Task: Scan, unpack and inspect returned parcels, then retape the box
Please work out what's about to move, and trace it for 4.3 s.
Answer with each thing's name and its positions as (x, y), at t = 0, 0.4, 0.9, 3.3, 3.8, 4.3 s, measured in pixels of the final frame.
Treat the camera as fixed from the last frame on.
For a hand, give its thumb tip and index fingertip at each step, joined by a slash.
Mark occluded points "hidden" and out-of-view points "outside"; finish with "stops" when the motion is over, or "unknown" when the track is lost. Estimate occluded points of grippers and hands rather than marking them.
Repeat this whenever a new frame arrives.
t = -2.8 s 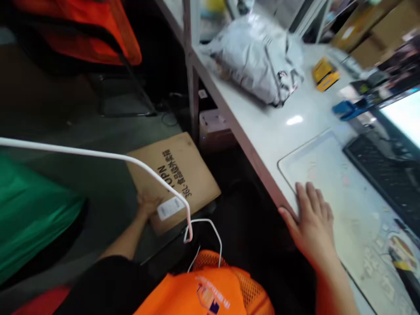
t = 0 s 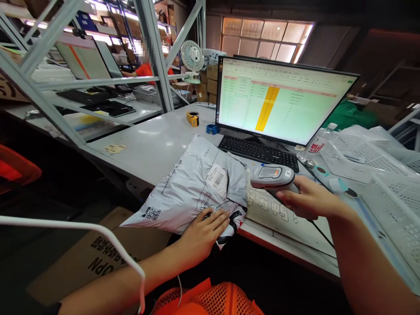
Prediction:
grey plastic mailer bag: (196, 190) (194, 194) (193, 194) (220, 195) (224, 193) (219, 193)
grey barcode scanner: (274, 178) (304, 184) hidden hidden hidden hidden
left hand: (221, 236)/(229, 223) (216, 232)/(230, 222) (210, 231)/(230, 221) (187, 165)/(175, 156) (225, 172)/(226, 171) (219, 165)/(218, 169)
right hand: (276, 191)/(275, 184) (297, 188)/(305, 189) (295, 164)/(295, 160) unknown

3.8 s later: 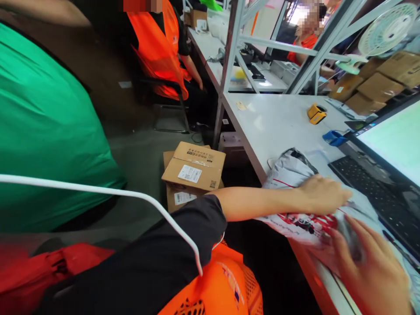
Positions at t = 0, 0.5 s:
left hand: (343, 199)/(339, 196) (343, 186)/(334, 188)

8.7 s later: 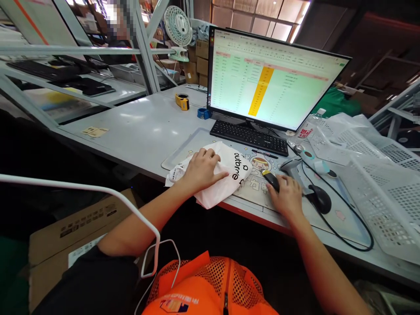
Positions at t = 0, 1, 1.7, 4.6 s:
white bag with black lettering: (217, 173) (201, 171) (198, 171) hidden
left hand: (226, 172)/(217, 162) (167, 130)/(162, 130) (203, 165)/(207, 159) unknown
right hand: (266, 183)/(271, 178) (237, 195)/(240, 199) (227, 188)/(229, 189) unknown

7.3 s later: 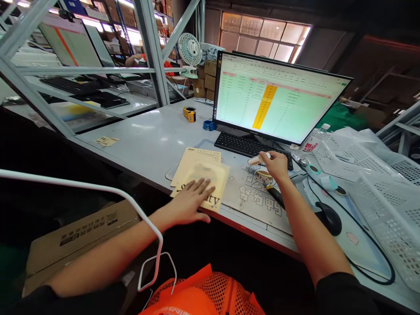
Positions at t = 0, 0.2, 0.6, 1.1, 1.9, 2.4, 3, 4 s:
grey barcode scanner: (303, 188) (303, 188) (303, 188) (301, 184) (300, 178) (297, 177) (295, 176) (294, 192)
yellow Sbeauty packet: (205, 184) (218, 192) (244, 174) stops
flat white and cream Sbeauty pack: (194, 164) (194, 164) (194, 164) (190, 182) (201, 239) (212, 245) (185, 186) (191, 173)
left hand: (211, 217)/(214, 187) (228, 225)/(229, 196) (253, 183)/(249, 172) (184, 206)/(197, 184) (183, 259)/(200, 249) (193, 251)/(205, 252) (166, 177)/(164, 174) (180, 155)/(177, 150)
right hand: (261, 151)/(262, 158) (254, 146)/(255, 153) (251, 151)/(255, 156) (268, 158)/(273, 154) (293, 185)/(301, 184) unknown

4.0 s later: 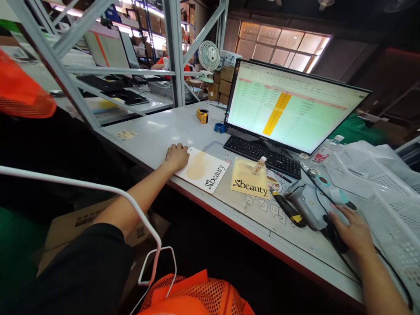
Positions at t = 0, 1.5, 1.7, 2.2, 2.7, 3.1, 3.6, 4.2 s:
grey barcode scanner: (304, 204) (304, 204) (304, 204) (295, 190) (285, 177) (291, 184) (302, 200) (302, 200)
black computer mouse: (336, 232) (339, 219) stops
left hand: (191, 152)/(189, 148) (258, 163)/(263, 151) (259, 165)/(262, 159) (253, 161)/(251, 156) (248, 165)/(247, 163) (233, 145)/(236, 146) (216, 134)/(220, 136) (216, 133)/(220, 133)
right hand: (333, 212)/(331, 199) (331, 219)/(335, 213) (309, 210)/(312, 200) (294, 196)/(293, 200) (284, 184)/(287, 190) (291, 190)/(292, 185) (322, 204)/(324, 198) (332, 222)/(336, 216)

